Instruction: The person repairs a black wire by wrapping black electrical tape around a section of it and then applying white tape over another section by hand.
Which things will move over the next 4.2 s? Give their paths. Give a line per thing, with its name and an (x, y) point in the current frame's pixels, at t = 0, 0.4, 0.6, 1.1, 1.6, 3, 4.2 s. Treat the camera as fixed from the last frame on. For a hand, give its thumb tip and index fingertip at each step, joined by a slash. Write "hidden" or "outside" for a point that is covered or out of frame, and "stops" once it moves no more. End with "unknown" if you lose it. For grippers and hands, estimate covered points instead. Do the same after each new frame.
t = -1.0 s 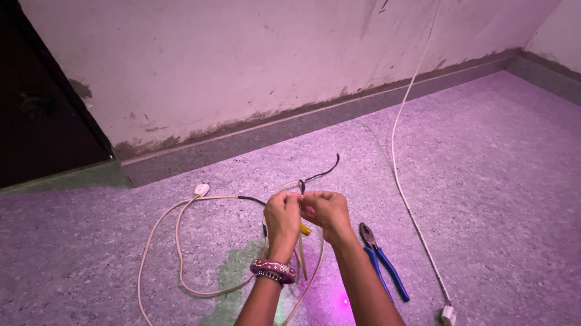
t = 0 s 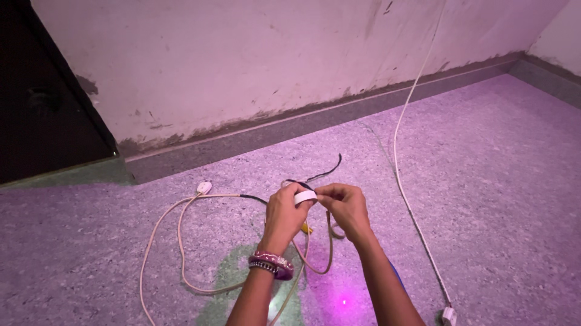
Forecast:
white tape roll: (305, 197) (301, 196) (301, 196) (313, 185) (317, 179) (306, 191) (315, 202)
left hand: (313, 198)/(306, 193) (303, 184)/(300, 184) (303, 172)/(302, 188) (305, 199)/(307, 188) (308, 197)/(304, 191) (301, 188)/(296, 188) (299, 186)/(296, 188)
right hand: (319, 198)/(317, 193) (313, 202)/(306, 195) (311, 207)/(309, 187) (314, 205)/(314, 191) (318, 191)/(314, 189) (308, 200)/(317, 194) (323, 198)/(322, 190)

